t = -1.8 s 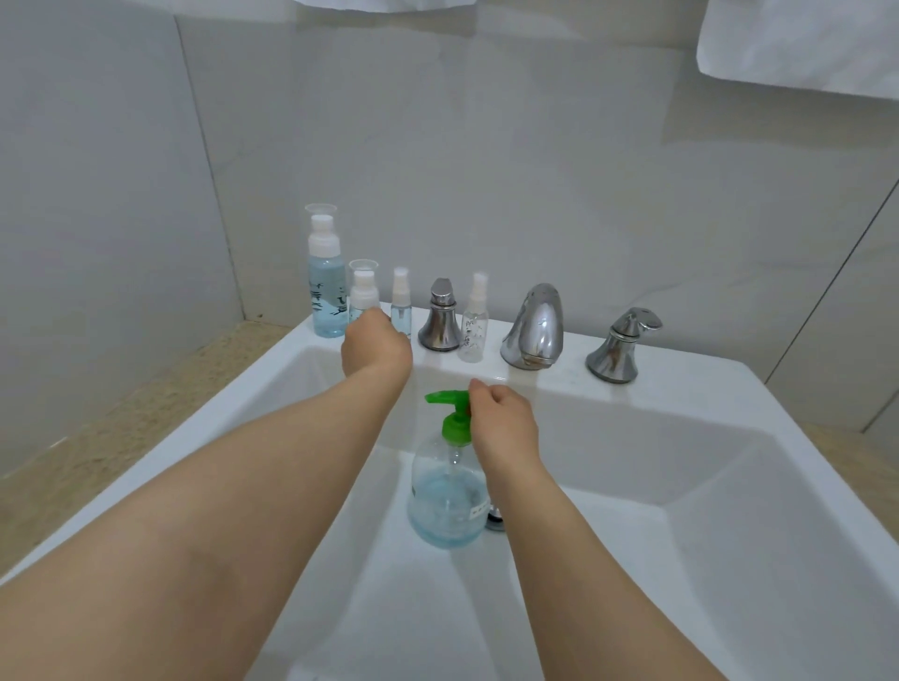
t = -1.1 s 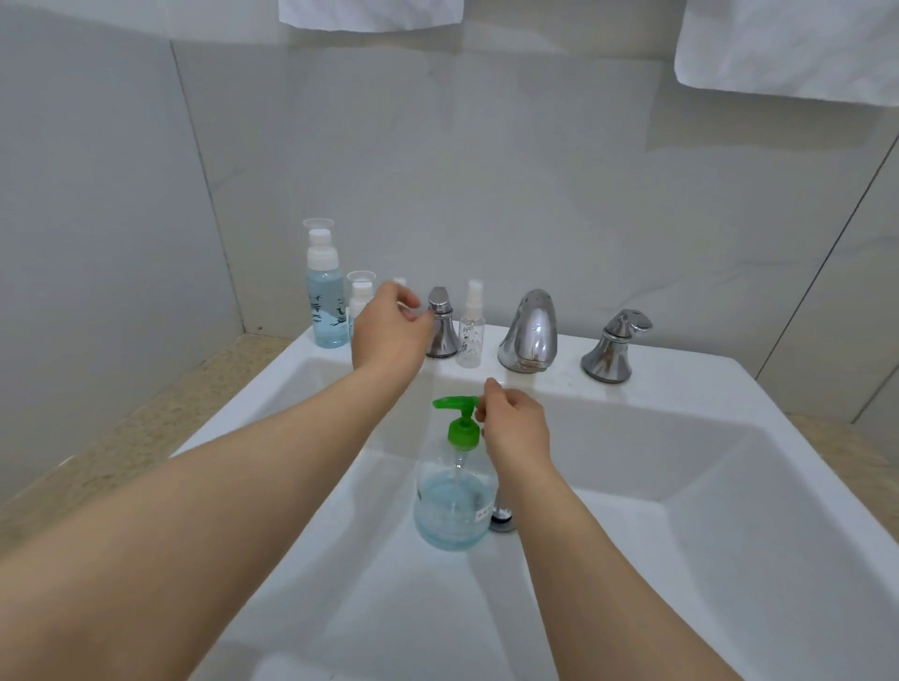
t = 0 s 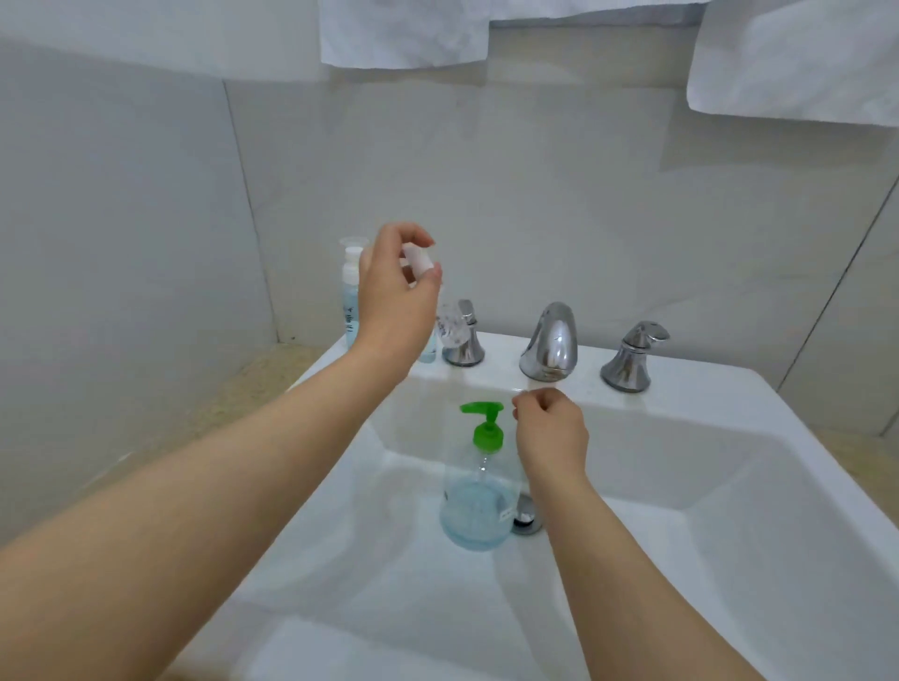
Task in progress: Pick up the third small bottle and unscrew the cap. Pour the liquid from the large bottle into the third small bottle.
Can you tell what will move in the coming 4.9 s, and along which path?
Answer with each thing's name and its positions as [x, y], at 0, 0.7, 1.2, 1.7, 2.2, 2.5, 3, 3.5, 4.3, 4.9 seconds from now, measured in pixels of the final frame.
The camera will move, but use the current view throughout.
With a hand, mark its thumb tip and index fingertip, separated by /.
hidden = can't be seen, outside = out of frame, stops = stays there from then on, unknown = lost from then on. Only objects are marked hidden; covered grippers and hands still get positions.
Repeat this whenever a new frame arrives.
small clear spray bottle: [448, 317] [405, 395] [431, 422] [417, 441] [406, 423] [405, 416] [378, 383] [374, 423] [416, 418] [434, 416]
white spray cap with tube: [420, 261] [395, 340] [471, 395] [461, 406] [446, 418] [456, 401] [435, 432] [420, 452] [395, 488] [395, 488]
left hand: [431, 261]/[432, 236] [413, 373]/[412, 373] [455, 420]/[443, 398] [437, 417]/[428, 434] [437, 426]/[426, 413] [434, 419]/[424, 406] [393, 373]/[388, 385] [392, 405]/[375, 424] [434, 416]/[424, 408] [450, 424]/[447, 395]
right hand: [528, 392]/[513, 401] [408, 418]/[418, 405] [448, 365]/[479, 407] [436, 398]/[456, 408] [442, 397]/[459, 407] [441, 390]/[454, 396] [439, 426]/[455, 423] [430, 516]/[416, 509] [504, 383]/[500, 405] [483, 401]/[468, 415]

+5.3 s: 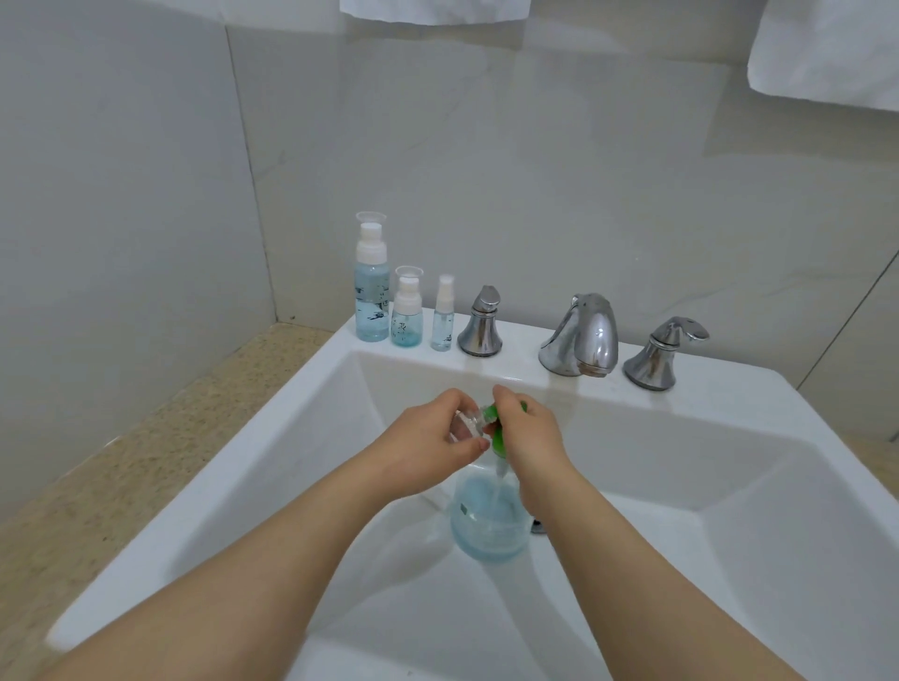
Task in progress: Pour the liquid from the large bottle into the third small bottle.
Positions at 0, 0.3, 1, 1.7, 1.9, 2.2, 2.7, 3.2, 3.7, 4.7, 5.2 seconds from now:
small clear spray bottle: [465, 425] [463, 426] [455, 433] [455, 430] [457, 422] [456, 430] [456, 420] [458, 421] [458, 421] [450, 439] [447, 429]
large clear bottle with green pump: [492, 504] [484, 520] [479, 523] [480, 519] [481, 518] [480, 519] [480, 519] [480, 520] [482, 516] stops
left hand: [491, 436]/[483, 412] [468, 440]/[459, 433] [449, 444]/[446, 439] [450, 442]/[449, 438] [454, 438]/[454, 426] [451, 440]/[449, 435] [450, 433]/[450, 429] [452, 430]/[451, 427] [464, 444]/[461, 415] [468, 460]/[466, 427] [464, 444]/[465, 410]
right hand: [495, 388]/[486, 416] [503, 381]/[481, 419] [495, 415]/[479, 418] [487, 420]/[467, 422] [493, 397]/[475, 411] [495, 419]/[472, 413] [495, 407]/[474, 402] [505, 413]/[477, 401] [511, 397]/[492, 397] [519, 412]/[498, 410] [514, 403]/[492, 402]

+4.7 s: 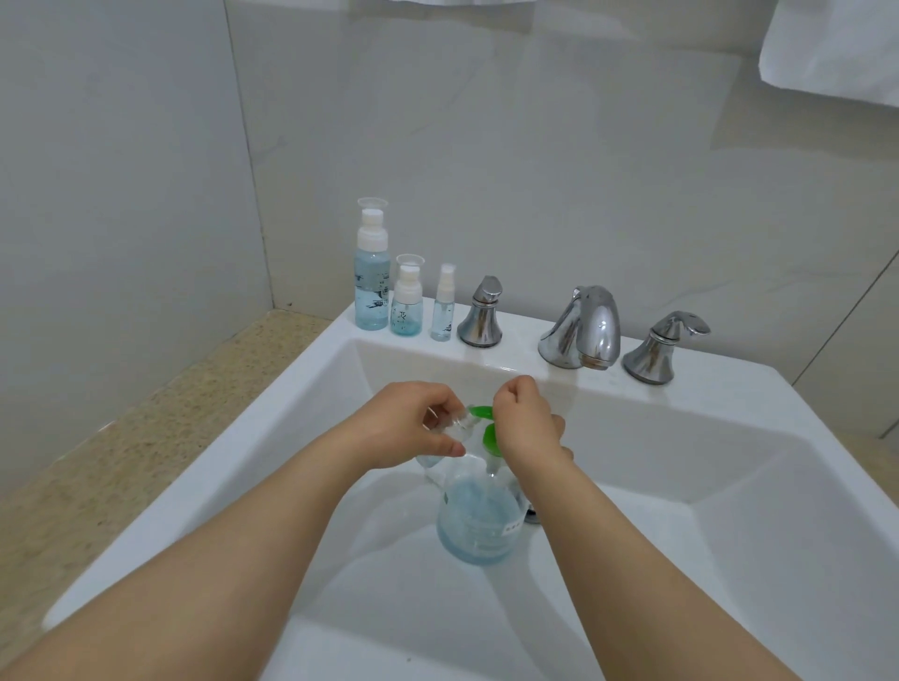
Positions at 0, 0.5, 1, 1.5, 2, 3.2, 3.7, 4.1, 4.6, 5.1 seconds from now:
small clear spray bottle: [449, 428] [446, 418] [447, 411] [447, 420] [451, 422] [456, 410] [456, 419] [459, 411] [461, 408] [458, 419]
left hand: [467, 450]/[466, 417] [463, 434]/[464, 400] [469, 427]/[468, 391] [466, 438]/[467, 401] [470, 440]/[473, 403] [475, 425]/[479, 385] [477, 436]/[481, 393] [479, 429]/[484, 386] [483, 425]/[487, 383] [479, 437]/[483, 394]
right hand: [519, 403]/[498, 401] [514, 394]/[492, 393] [495, 383]/[490, 387] [497, 399]/[486, 402] [511, 407]/[490, 404] [501, 381]/[493, 384] [509, 412]/[481, 409] [514, 402]/[489, 391] [522, 398]/[494, 386] [513, 412]/[488, 409]

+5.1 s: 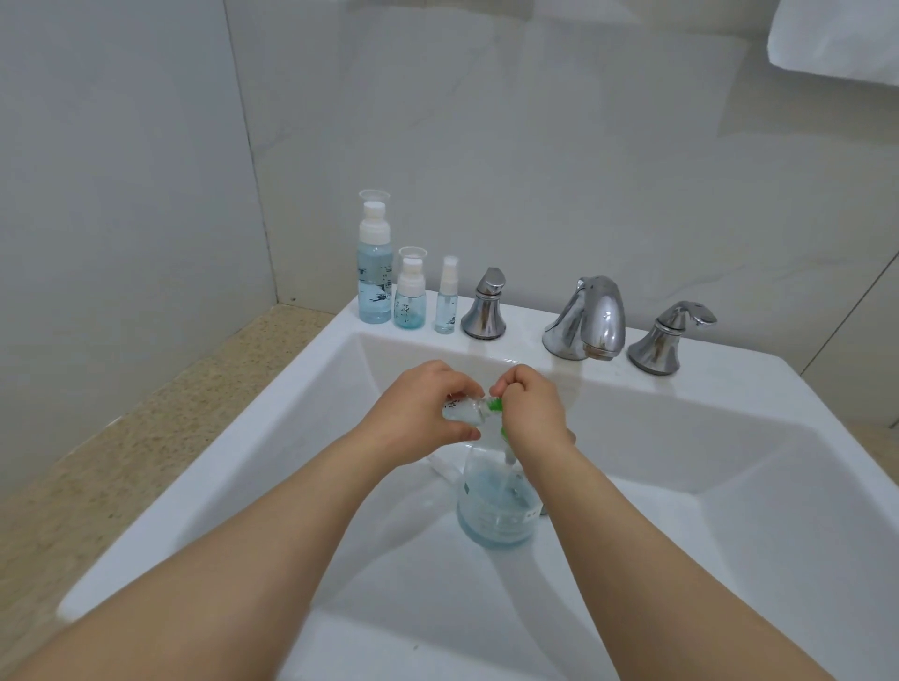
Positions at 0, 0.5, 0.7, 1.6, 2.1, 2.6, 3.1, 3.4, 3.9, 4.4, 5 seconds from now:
large clear bottle with green pump: [500, 490] [504, 488] [504, 487] [504, 485] [506, 486] [501, 485] [497, 484] [492, 482] [487, 484] [483, 485] [480, 486]
right hand: [518, 404]/[492, 401] [522, 393]/[494, 383] [520, 401]/[492, 392] [513, 385]/[494, 380] [518, 391]/[499, 393] [503, 377]/[492, 416] [500, 384]/[487, 410] [504, 370]/[480, 411] [505, 385]/[483, 419] [498, 389]/[478, 418] [498, 389]/[482, 417]

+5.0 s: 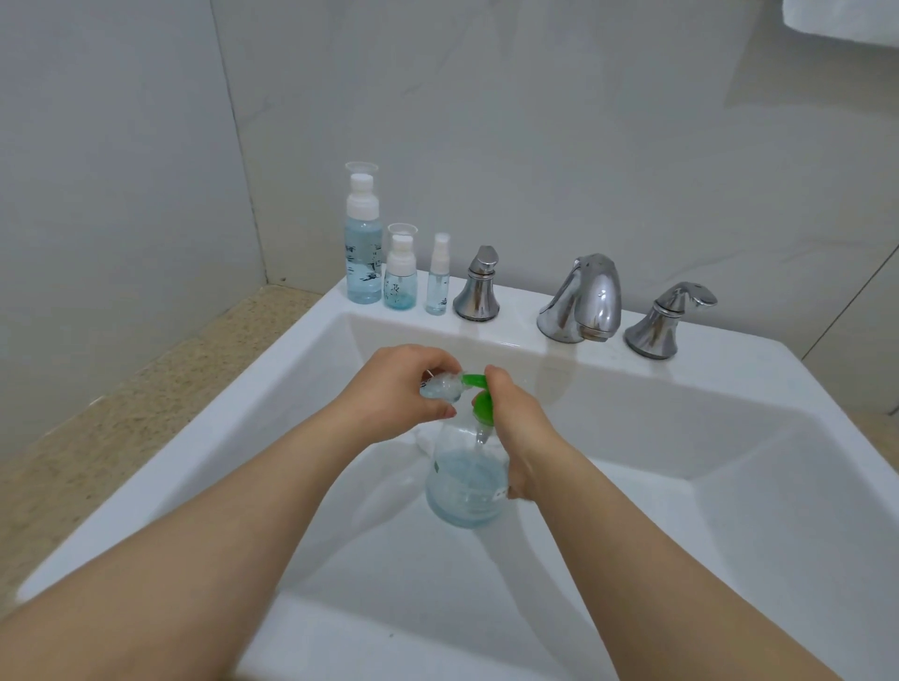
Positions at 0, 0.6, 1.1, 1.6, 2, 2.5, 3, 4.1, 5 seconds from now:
small clear spray bottle: [441, 388] [438, 386] [434, 390] [435, 386] [429, 393] [419, 394] [428, 388] [428, 390] [440, 391]
large clear bottle with green pump: [469, 470] [464, 469] [459, 471] [458, 472] [454, 476] [453, 475] [452, 477] [458, 474] [477, 463]
left hand: [460, 408]/[465, 369] [455, 408]/[458, 368] [454, 410]/[456, 369] [454, 409]/[457, 365] [449, 417]/[455, 368] [444, 414]/[440, 368] [447, 411]/[449, 367] [449, 409]/[449, 364] [460, 397]/[466, 363]
right hand: [489, 372]/[473, 401] [483, 374]/[471, 402] [477, 371]/[468, 398] [477, 366]/[469, 396] [473, 355]/[472, 380] [473, 353]/[466, 372] [482, 357]/[470, 365] [477, 331]/[464, 356] [511, 330]/[493, 359]

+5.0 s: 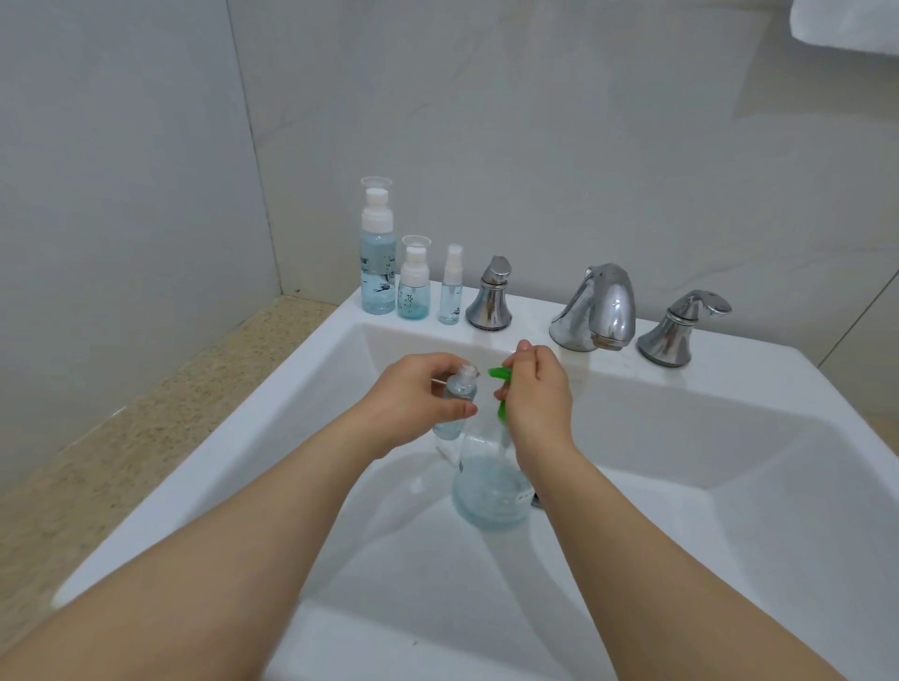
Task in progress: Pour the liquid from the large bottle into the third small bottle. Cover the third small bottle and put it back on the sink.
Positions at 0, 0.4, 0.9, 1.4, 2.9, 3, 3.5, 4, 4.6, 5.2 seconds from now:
small clear spray bottle: [455, 400] [434, 395] [357, 390] [366, 377] [434, 418] [435, 415] [441, 419] [444, 417] [436, 412] [437, 412]
white spray cap with tube: [448, 452] [448, 452] hidden hidden [482, 417] [482, 413] [488, 417] [490, 414] [492, 410] [492, 407]
left hand: [475, 406]/[480, 372] [451, 397]/[462, 364] [369, 392]/[378, 360] [377, 383]/[383, 356] [452, 429]/[461, 389] [453, 429]/[460, 387] [461, 429]/[472, 385] stops
right hand: [524, 339]/[507, 368] [518, 333]/[514, 338] [429, 435]/[422, 417] [424, 453]/[420, 435] [462, 395]/[478, 408] [467, 378]/[480, 413] [471, 372]/[479, 422] [465, 386]/[479, 415] [461, 390]/[470, 393] [461, 406]/[468, 404]

